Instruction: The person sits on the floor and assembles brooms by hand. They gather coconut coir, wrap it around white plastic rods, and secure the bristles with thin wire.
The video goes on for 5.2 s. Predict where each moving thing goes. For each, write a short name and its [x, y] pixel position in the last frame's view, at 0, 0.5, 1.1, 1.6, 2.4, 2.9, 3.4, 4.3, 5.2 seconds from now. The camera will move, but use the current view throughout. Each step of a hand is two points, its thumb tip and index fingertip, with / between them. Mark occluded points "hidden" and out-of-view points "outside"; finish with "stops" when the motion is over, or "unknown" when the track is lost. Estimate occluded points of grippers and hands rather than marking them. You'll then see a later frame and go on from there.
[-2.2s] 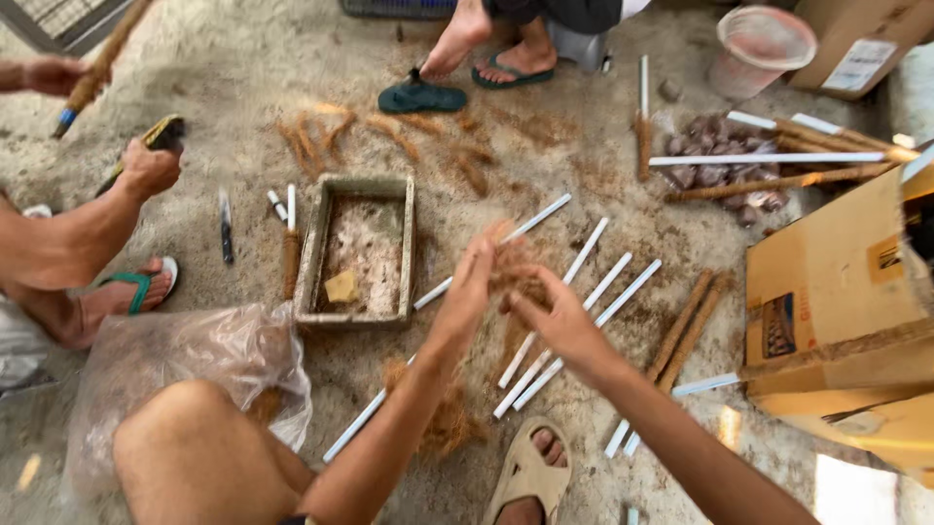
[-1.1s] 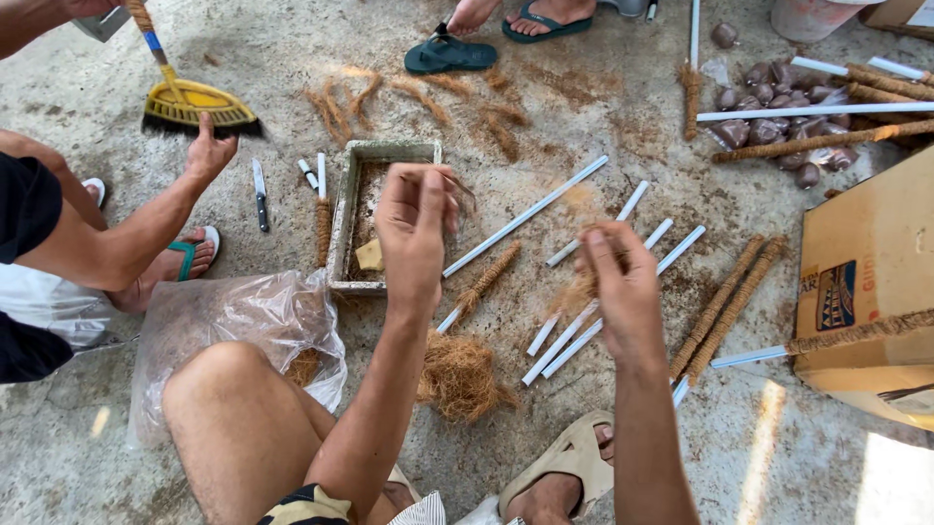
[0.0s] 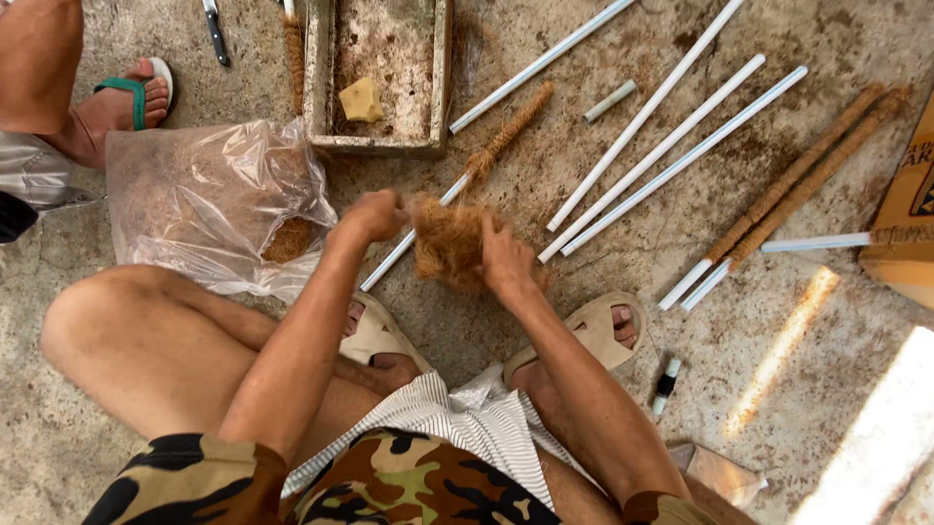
large clump of brown coir: [447, 242] [475, 156] [428, 79] [391, 223] [360, 224] stops
small tuft of brown coir: hidden hidden [711, 115] [694, 137] [531, 140] [499, 132] [480, 127] [452, 124] [530, 80]
left hand: [405, 216]/[396, 207] [466, 161]/[444, 126] [418, 114]/[360, 96] [377, 210]/[377, 181] [465, 118]/[491, 122] [405, 94]/[461, 73] [435, 104]/[470, 79] [401, 58]/[421, 70] [442, 50]/[484, 56]
right hand: [494, 257]/[491, 210] [521, 189]/[544, 149] [689, 113]/[695, 104] [701, 109]/[687, 103] [538, 148]/[531, 130] [493, 151]/[507, 127] [473, 180]/[496, 127] [494, 162]/[489, 132] [574, 108]/[552, 95]

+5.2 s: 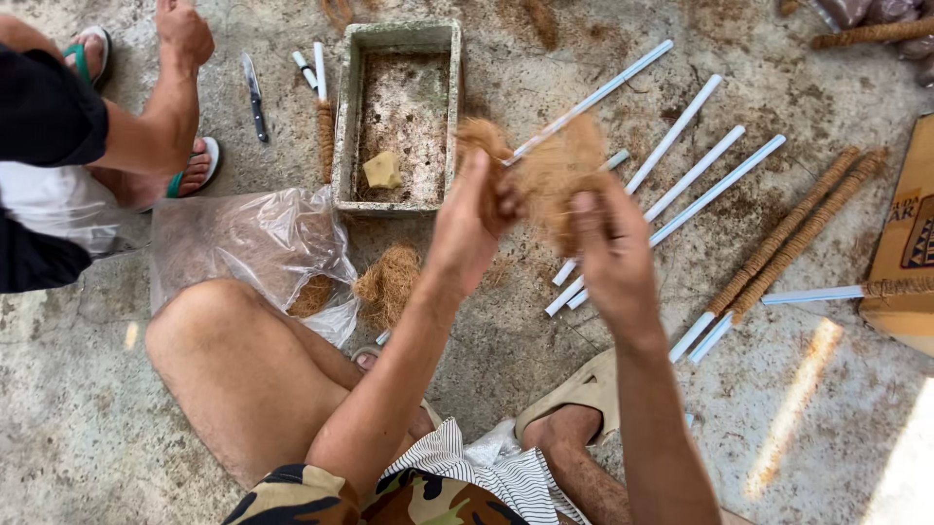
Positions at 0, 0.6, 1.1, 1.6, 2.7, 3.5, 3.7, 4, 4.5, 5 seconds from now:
small tuft of brown coir: [543, 175] [471, 177] [514, 208] [513, 196] [556, 168] [573, 186] [570, 176] [575, 184] [577, 193] [503, 163]
left hand: [471, 153]/[502, 153] [471, 168]/[485, 172] [508, 221]/[550, 194] [480, 212]/[528, 182] [514, 187]/[545, 167] [572, 217]/[580, 210] [562, 197]/[575, 204] [557, 204]/[568, 211] [556, 207]/[554, 224] [494, 174]/[509, 184]
right hand: [582, 199]/[563, 187] [524, 228]/[533, 187] [564, 186]/[534, 132] [520, 206]/[528, 138] [582, 156]/[579, 100] [648, 149]/[613, 106] [659, 141]/[573, 140] [603, 162]/[600, 149] [663, 137]/[662, 144] [848, 120]/[838, 120]

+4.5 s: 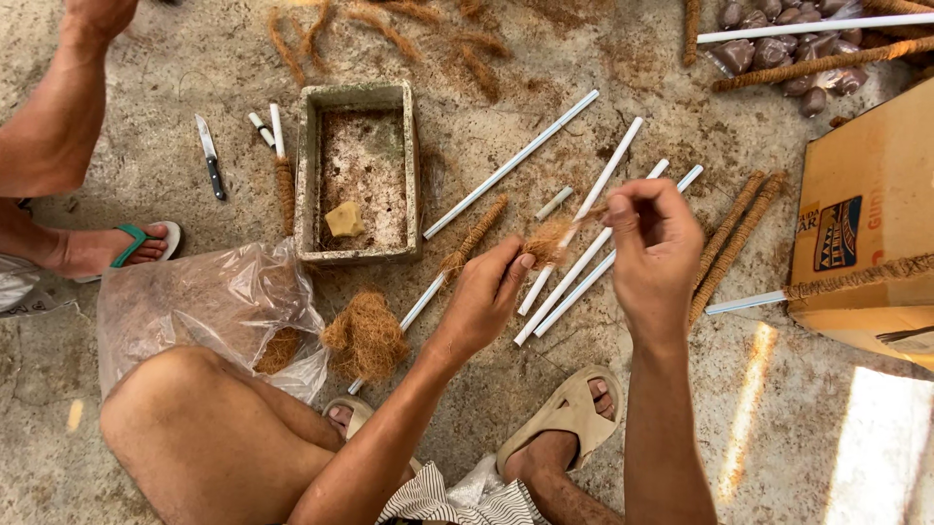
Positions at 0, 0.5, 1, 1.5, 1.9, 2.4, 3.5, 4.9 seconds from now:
small tuft of brown coir: [546, 244] [474, 219] [469, 238] [484, 236] [509, 255] [464, 245] [502, 229] [484, 264]
left hand: [528, 257]/[527, 272] [468, 231]/[482, 237] [457, 226]/[478, 216] [487, 232]/[514, 234] [451, 232]/[474, 198] [445, 228]/[489, 189] [467, 241]/[501, 214] [470, 237]/[490, 228]
right hand: [614, 194]/[614, 199] [758, 172]/[750, 172] [555, 271]/[548, 269] [547, 173]/[495, 168] [507, 222]/[484, 215] [504, 224]/[493, 163] [524, 209]/[525, 160] [543, 204]/[511, 173]

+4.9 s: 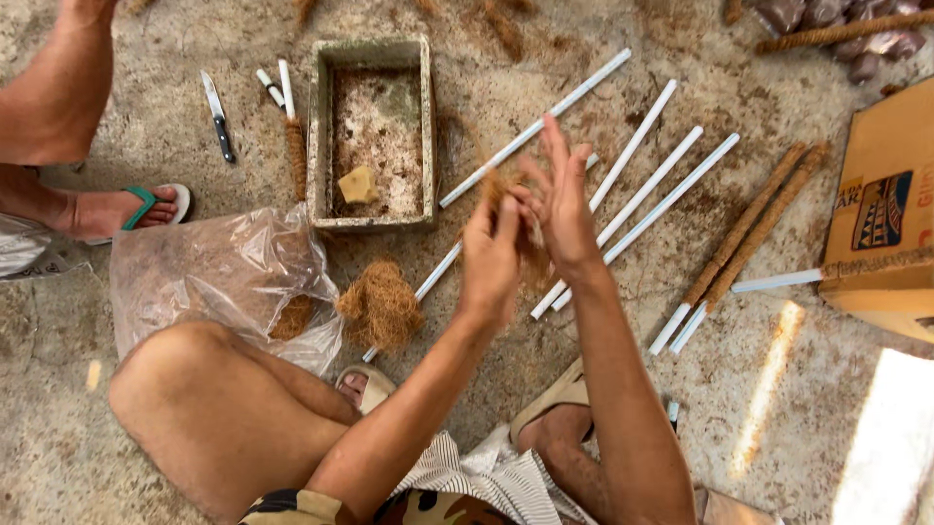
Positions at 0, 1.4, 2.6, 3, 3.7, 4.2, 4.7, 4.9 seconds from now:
small tuft of brown coir: [518, 226] [565, 217] [477, 211] [465, 226] [541, 218] [541, 218] [541, 218] [496, 217]
left hand: [505, 196]/[525, 188] [529, 227]/[549, 213] [491, 246]/[519, 220] [497, 257]/[520, 226] [547, 256]/[556, 259] [486, 210]/[510, 173] [499, 233]/[530, 197] [492, 223]/[532, 201]
right hand: [588, 161]/[549, 128] [584, 190]/[590, 133] [500, 222]/[535, 179] [516, 231]/[531, 190] [614, 190]/[544, 177] [536, 224]/[517, 180] [538, 194]/[563, 147] [501, 204]/[542, 158]

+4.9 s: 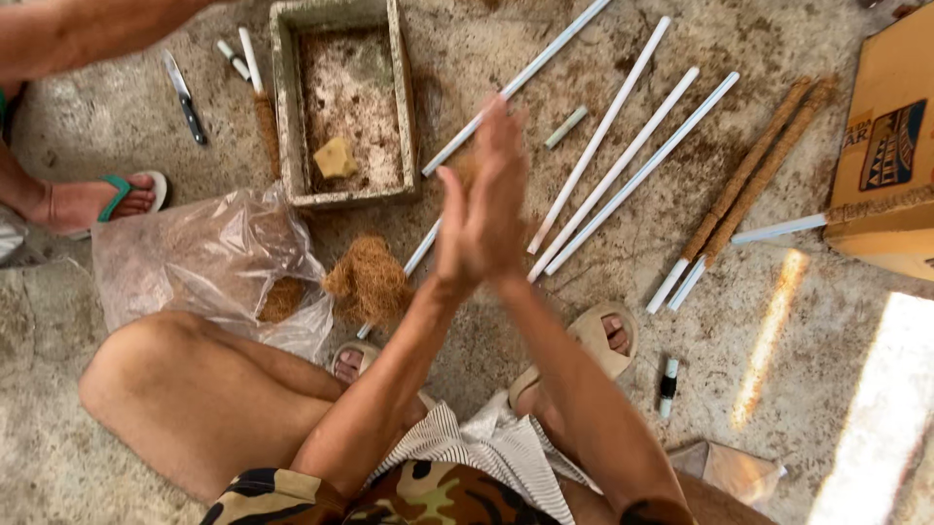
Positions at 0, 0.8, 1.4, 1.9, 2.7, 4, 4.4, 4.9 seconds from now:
small tuft of brown coir: [466, 175] [472, 178] [517, 183] [434, 171] [463, 189] [623, 183] [594, 184] [664, 190]
white rod half wrapped in coir: [435, 230] [435, 230] [435, 230] [435, 230] [435, 230] [502, 179] [475, 170] [487, 170]
left hand: [460, 181]/[507, 157] [450, 184]/[496, 154] [509, 196]/[512, 161] [408, 151]/[436, 149] [441, 161]/[460, 164] [490, 218]/[495, 217] [462, 206]/[454, 179] [467, 197]/[452, 159]
right hand: [468, 160]/[510, 106] [466, 152]/[508, 107] [560, 123]/[564, 82] [471, 210]/[460, 219] [481, 217]/[471, 221] [601, 178]/[579, 175] [573, 193]/[563, 202] [640, 193]/[624, 199]

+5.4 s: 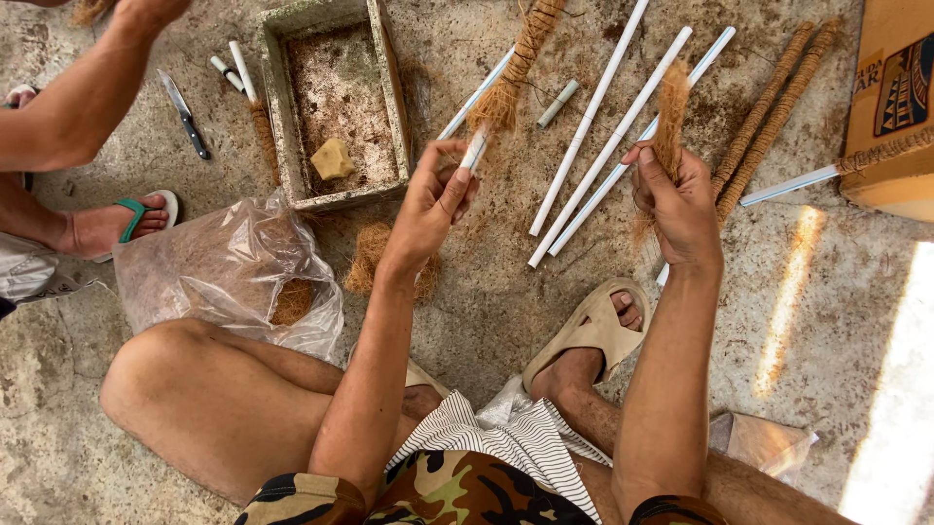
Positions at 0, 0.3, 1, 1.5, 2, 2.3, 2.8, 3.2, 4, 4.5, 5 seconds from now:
small tuft of brown coir: [665, 143] [657, 149] [649, 144] [696, 107] [554, 118] [619, 92] [567, 83] [704, 56] [542, 103] [483, 148] [478, 162]
white rod half wrapped in coir: [480, 139] [471, 138] [502, 141] [500, 125] [538, 168] [532, 168] [518, 171] [458, 122] [460, 129] [465, 129] [472, 134]
left hand: [466, 173]/[465, 152] [464, 164]/[415, 107] [479, 177]/[438, 105] [475, 177]/[449, 103] [513, 206]/[520, 139] [510, 204]/[486, 125] [500, 200]/[467, 125] [445, 163]/[435, 127] [457, 166]/[462, 148] [460, 172]/[459, 156] [461, 173]/[459, 157]
right hand: [643, 151]/[629, 161] [633, 158]/[620, 172] [630, 153]/[622, 176] [670, 119]/[654, 115] [537, 141]/[534, 132] [587, 123]/[580, 111] [553, 115]/[566, 131] [663, 78]/[660, 103] [530, 130]/[514, 121] [500, 176]/[488, 175] [490, 186]/[477, 177]

